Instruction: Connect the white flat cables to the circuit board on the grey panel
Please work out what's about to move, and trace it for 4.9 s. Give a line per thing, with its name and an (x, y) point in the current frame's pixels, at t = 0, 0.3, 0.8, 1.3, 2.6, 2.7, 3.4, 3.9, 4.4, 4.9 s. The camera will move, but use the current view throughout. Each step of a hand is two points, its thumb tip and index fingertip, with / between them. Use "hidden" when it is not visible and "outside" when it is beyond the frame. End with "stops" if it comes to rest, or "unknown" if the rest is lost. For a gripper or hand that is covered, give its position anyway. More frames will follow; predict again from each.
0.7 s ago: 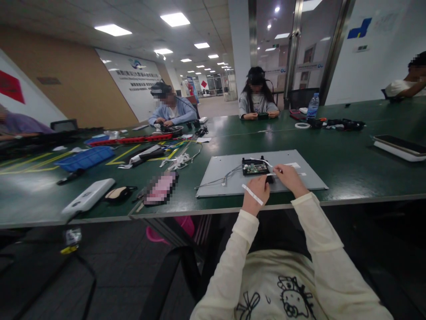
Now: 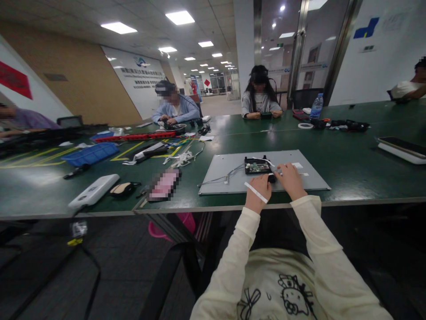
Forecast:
white tape strip: (256, 192) (255, 192) (254, 193) (255, 193) (253, 192) (252, 192) (272, 186) (258, 178) (246, 172) (237, 167)
left hand: (268, 183)/(270, 178) (267, 183)/(270, 177) (267, 184)/(270, 177) (268, 184)/(269, 176) (268, 185)/(269, 176) (267, 186)/(269, 176) (267, 186)/(268, 181) (270, 189)/(270, 185) (270, 189)/(269, 181) (239, 176)/(242, 170)
right hand: (277, 172)/(278, 169) (282, 172)/(278, 170) (280, 173)/(277, 169) (275, 173)/(276, 172) (276, 177)/(268, 166) (273, 181)/(264, 170) (261, 182)/(255, 184) (245, 163)/(239, 164) (244, 167)/(240, 168) (244, 166)/(237, 156)

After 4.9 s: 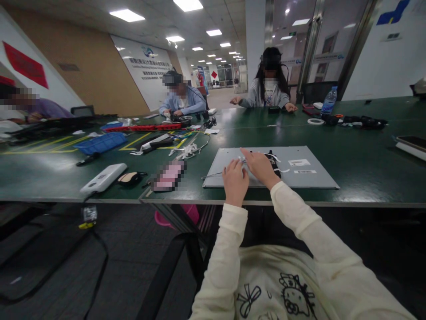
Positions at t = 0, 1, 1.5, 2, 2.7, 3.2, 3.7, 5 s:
right hand: (248, 161)/(241, 150) (249, 168)/(240, 151) (248, 163)/(244, 146) (251, 158)/(245, 149) (249, 169)/(242, 166) (244, 172)/(242, 168) (242, 174)/(243, 173) (244, 180)/(245, 181)

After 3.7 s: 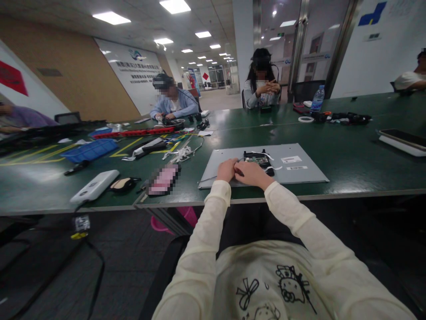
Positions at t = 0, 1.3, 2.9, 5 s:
grey flat panel: (262, 166) (262, 166) (318, 156) (348, 157)
black circuit board with attached cables: (257, 160) (257, 160) (308, 147) hidden
right hand: (237, 174)/(238, 173) (239, 179)/(240, 180) (287, 153)/(297, 147) unknown

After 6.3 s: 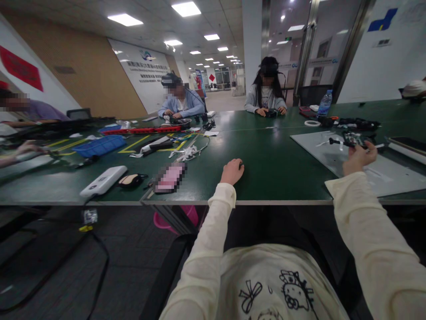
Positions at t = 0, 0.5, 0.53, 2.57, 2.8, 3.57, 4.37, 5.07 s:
grey flat panel: (357, 163) (357, 163) (357, 163) hidden hidden (352, 162) (343, 163) (321, 164)
black circuit board with attached cables: (354, 140) (297, 155) (296, 155) (254, 163) stops
left hand: (242, 166)/(243, 164) (243, 166)/(243, 164) (243, 166)/(243, 164) (246, 169)/(250, 163) (246, 169)/(250, 163) (247, 169)/(250, 163) (247, 167)/(250, 161) (255, 168)/(249, 153)
right hand: (353, 149)/(365, 141) (310, 156)/(309, 149) (309, 157)/(308, 150) unknown

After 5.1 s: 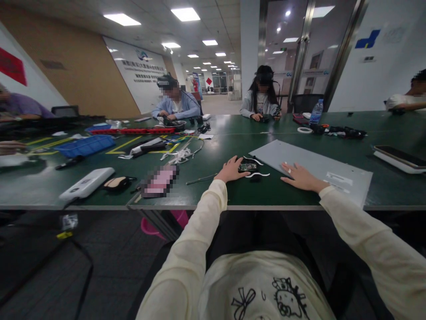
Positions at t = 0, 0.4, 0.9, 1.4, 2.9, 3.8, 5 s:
grey flat panel: (311, 171) (311, 171) (311, 171) (300, 170) hidden (260, 169) (262, 170)
black circuit board with attached cables: (246, 166) (245, 167) (247, 166) (249, 163) (244, 168) (265, 170) (261, 170)
left hand: (249, 174)/(243, 158) (248, 173)/(245, 163) (247, 171)/(243, 165) (247, 169)/(243, 161) (246, 176)/(236, 163) (267, 177)/(257, 163) (226, 170)/(225, 171)
right hand: (282, 179)/(281, 164) (288, 169)/(296, 165) (285, 171)/(290, 164) (279, 174)/(279, 164) unknown

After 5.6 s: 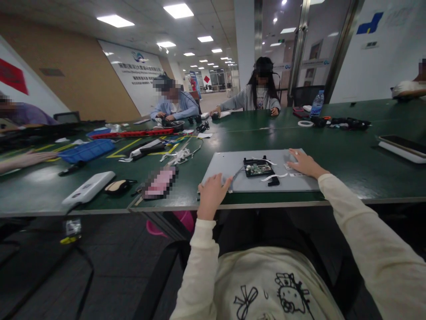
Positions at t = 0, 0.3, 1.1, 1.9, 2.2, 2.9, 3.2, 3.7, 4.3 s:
left hand: (230, 179)/(224, 177) (233, 186)/(233, 182) (228, 180)/(232, 177) (266, 175)/(265, 162) (266, 175)/(263, 165) (263, 176)/(261, 166) (262, 175)/(261, 165) (259, 165)/(262, 159) (261, 161)/(263, 158)
right hand: (288, 163)/(288, 151) (289, 164)/(287, 153) (289, 164)/(288, 154) (289, 163)/(288, 154) (288, 164)/(287, 155) (287, 166)/(285, 158) (287, 166)/(285, 158) (286, 164)/(280, 155) (283, 167)/(276, 158)

